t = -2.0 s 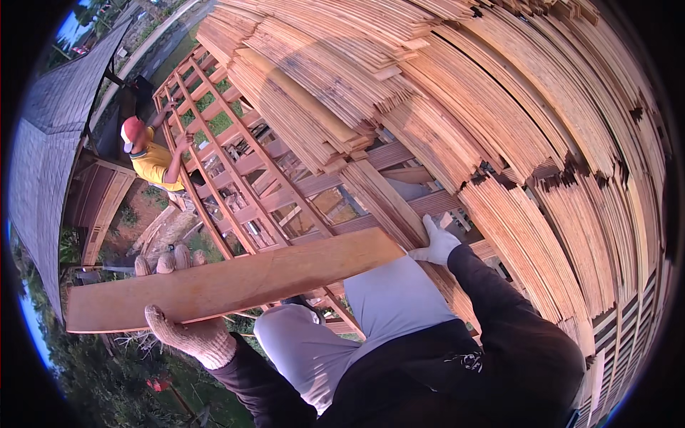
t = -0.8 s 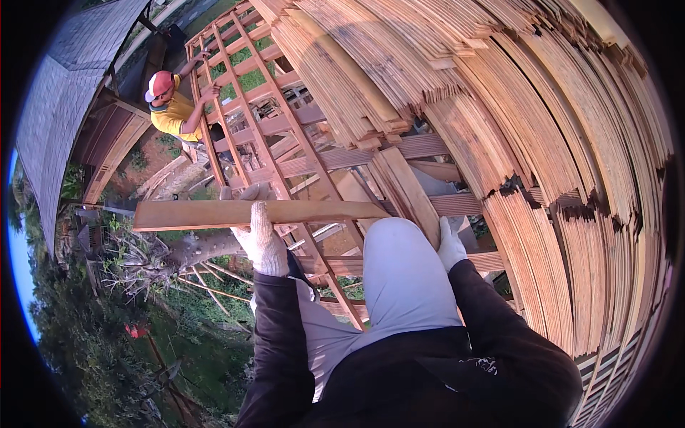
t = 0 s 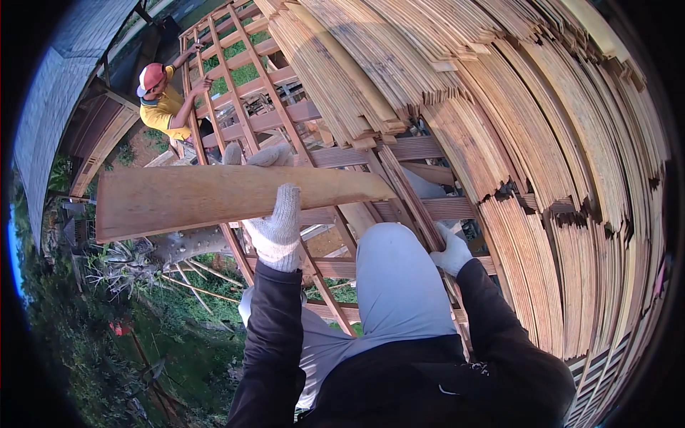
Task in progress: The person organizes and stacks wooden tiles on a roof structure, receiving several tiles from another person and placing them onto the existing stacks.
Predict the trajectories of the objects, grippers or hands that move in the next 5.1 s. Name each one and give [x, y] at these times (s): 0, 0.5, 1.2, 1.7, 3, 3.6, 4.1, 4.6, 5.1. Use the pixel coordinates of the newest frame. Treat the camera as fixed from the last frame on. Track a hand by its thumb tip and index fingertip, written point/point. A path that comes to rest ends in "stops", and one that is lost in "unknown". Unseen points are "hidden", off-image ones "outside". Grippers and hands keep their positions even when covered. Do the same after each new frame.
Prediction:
light brown wooden tile: [268, 193] [321, 160] [318, 176] [324, 170] [312, 166] [312, 173] [317, 173] [328, 170] [328, 170]
narrow stack of wooden tiles: [415, 209] [419, 215] [411, 210] [412, 211] [419, 223] [422, 219] stops
thin bunch of wooden tiles: [359, 218] [359, 218] [359, 218] [359, 218] [359, 218] [371, 235] [375, 243] [437, 252] [466, 232]
left hand: [289, 183]/[230, 149] [369, 171]/[319, 120] [370, 186]/[330, 136] [369, 194]/[328, 137] [359, 193]/[312, 129] [317, 213]/[312, 183] [314, 204]/[312, 195] [355, 231]/[342, 203] [334, 224]/[325, 211]
right hand: [433, 254]/[441, 224] [432, 257]/[442, 225] [416, 249]/[431, 217] [417, 255]/[433, 223] [423, 247]/[435, 223] [391, 257]/[401, 237] [388, 273]/[398, 269] [461, 298]/[470, 292] [477, 265]/[483, 261]

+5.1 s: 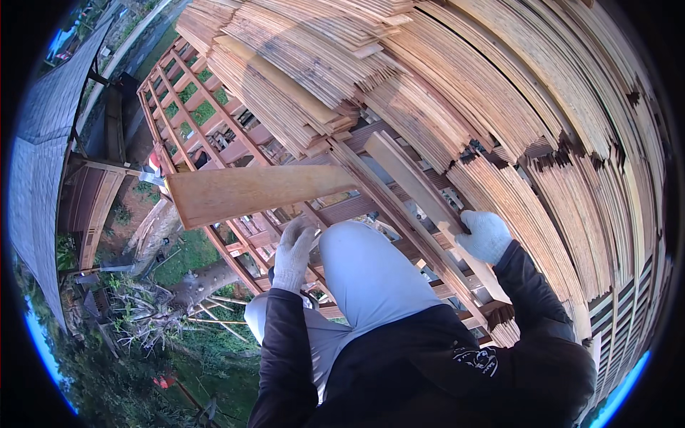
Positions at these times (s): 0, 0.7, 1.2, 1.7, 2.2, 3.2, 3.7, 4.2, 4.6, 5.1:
light brown wooden tile: [273, 187] [273, 187] [273, 187] [270, 187] [260, 149] [376, 117] [401, 121] [208, 101] [287, 173] [267, 175]
thin bunch of wooden tiles: [433, 205] [390, 195] [388, 188] [413, 215] [413, 215] [409, 217] [409, 218] [385, 178] hidden hidden
left hand: [309, 231]/[302, 221] [313, 223]/[312, 216] [307, 274]/[308, 268] [219, 252]/[201, 210] [219, 174]/[224, 139] [203, 147]/[216, 173] [224, 168]/[234, 192] [244, 200]/[223, 164] [344, 204]/[308, 170] [336, 225]/[279, 179]
right hand: [460, 234]/[467, 227] [412, 242]/[422, 212] [414, 244]/[426, 212] [411, 308]/[435, 301] outside [471, 286]/[469, 286] [471, 280]/[469, 290] [336, 277]/[370, 209] [394, 239]/[409, 203] [401, 248]/[412, 221]

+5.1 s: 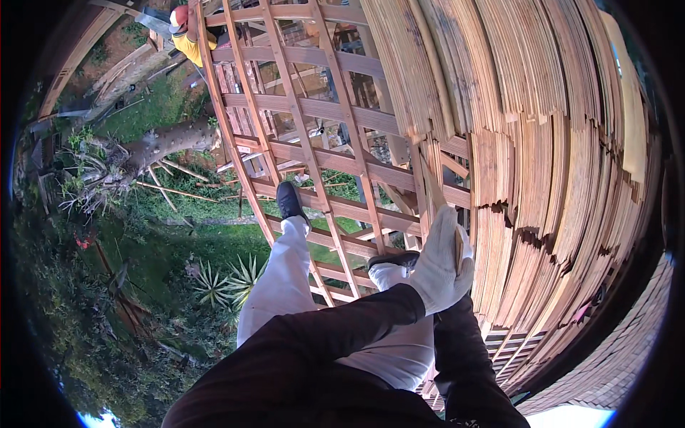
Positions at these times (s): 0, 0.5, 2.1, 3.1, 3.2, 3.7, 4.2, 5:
light brown wooden tile: [437, 198] [448, 190] [440, 183] [433, 190] stops
left hand: [462, 258]/[451, 216] [465, 258]/[448, 210] [210, 232]/[208, 221] [226, 147]/[225, 147] [232, 151]/[233, 147] [243, 182]/[244, 178] [243, 198]/[242, 192] [502, 246]/[515, 235]
right hand: [448, 254]/[458, 239] [433, 231]/[438, 217] [438, 215]/[440, 213] [335, 301]/[338, 300] [352, 299]/[362, 298] [335, 332]/[342, 332] [421, 324]/[424, 321] [464, 264]/[459, 255]

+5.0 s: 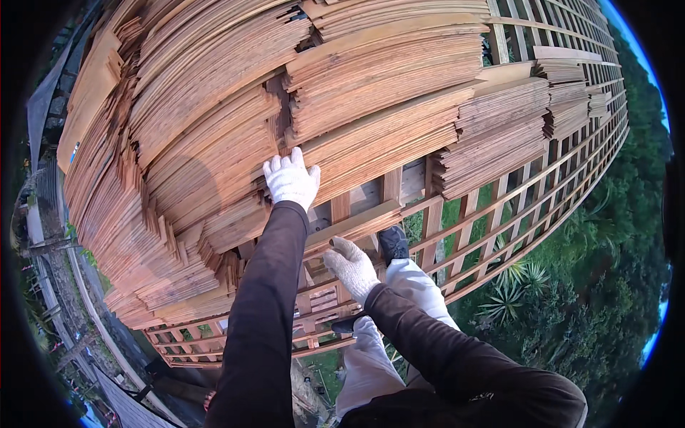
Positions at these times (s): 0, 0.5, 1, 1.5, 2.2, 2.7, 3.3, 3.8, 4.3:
brown wooden tile: [385, 116] [398, 114] [428, 153] [477, 195] [432, 288] [422, 268] [389, 267] [380, 286] [383, 288]
left hand: [315, 167]/[295, 148] [331, 158]/[325, 144] [396, 219]/[399, 208] [395, 261]/[381, 231] [339, 246]/[332, 222] [338, 241]/[330, 220] [339, 244]/[331, 223] [335, 235]/[334, 225] [335, 236]/[334, 223]
right hand: [328, 255]/[331, 242] [332, 246]/[334, 237] [440, 203]/[414, 186] [504, 219]/[456, 205] [479, 368]/[489, 334] [477, 331]/[482, 291] [402, 289]/[428, 258] [391, 301]/[406, 281] [393, 290]/[396, 279]

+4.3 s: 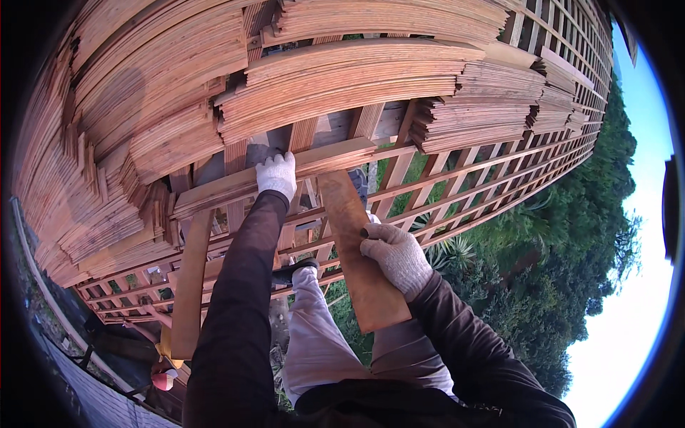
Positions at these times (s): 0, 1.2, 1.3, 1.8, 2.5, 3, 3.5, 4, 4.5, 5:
bundle of reddish wooden tiles: hidden [212, 275] [217, 276] [209, 286] [221, 363] [180, 389] hidden [149, 280] [233, 186] [234, 192]
left hand: [287, 174]/[288, 158] [257, 267]/[262, 270] [253, 257]/[260, 267] [245, 268]/[250, 270] [269, 391]/[267, 376] outside/[259, 411] outside/[249, 413] [292, 364]/[279, 350] [312, 379]/[311, 374] [287, 364]/[283, 356]
right hand: [366, 248]/[366, 235] [426, 242]/[426, 242] [432, 244]/[435, 239] [437, 243]/[437, 232] [470, 312]/[471, 273] [201, 390]/[207, 381] outside [228, 253]/[211, 194] [276, 172]/[264, 155] [277, 200]/[255, 188]

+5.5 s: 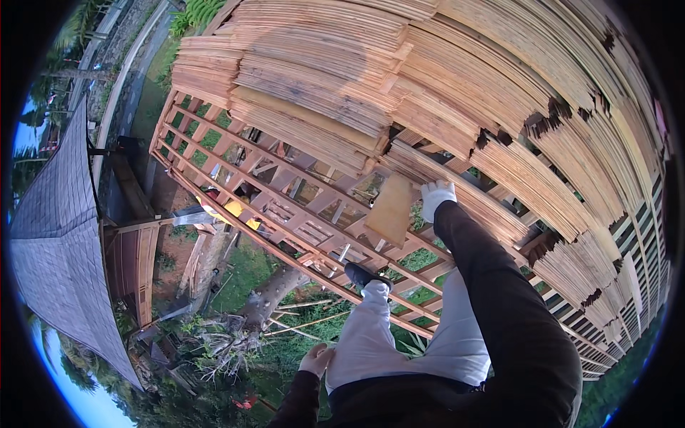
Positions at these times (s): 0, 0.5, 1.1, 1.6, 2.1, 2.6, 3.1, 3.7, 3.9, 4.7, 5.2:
bundle of tan wooden tiles: hidden hidden hidden [214, 289] [214, 289] [214, 289] [283, 212] [282, 212] [267, 231] [218, 252] [209, 13]
left hand: [332, 349]/[325, 345] [309, 330]/[310, 327] [298, 338]/[301, 335] [290, 342]/[295, 339] [279, 329]/[283, 327] [304, 270]/[314, 274] [322, 217]/[322, 228] [338, 220]/[328, 226] [323, 243]/[322, 244] [315, 323]/[302, 297] [332, 307]/[333, 282]
right hand: [427, 204]/[427, 185] [415, 240]/[432, 198] [396, 221]/[406, 203] [386, 203]/[399, 198] [382, 204]/[396, 192] [389, 302]/[375, 273] [414, 308]/[399, 276] [411, 302]/[397, 274] [402, 310]/[389, 283] [266, 254]/[268, 247] [461, 171]/[472, 111]

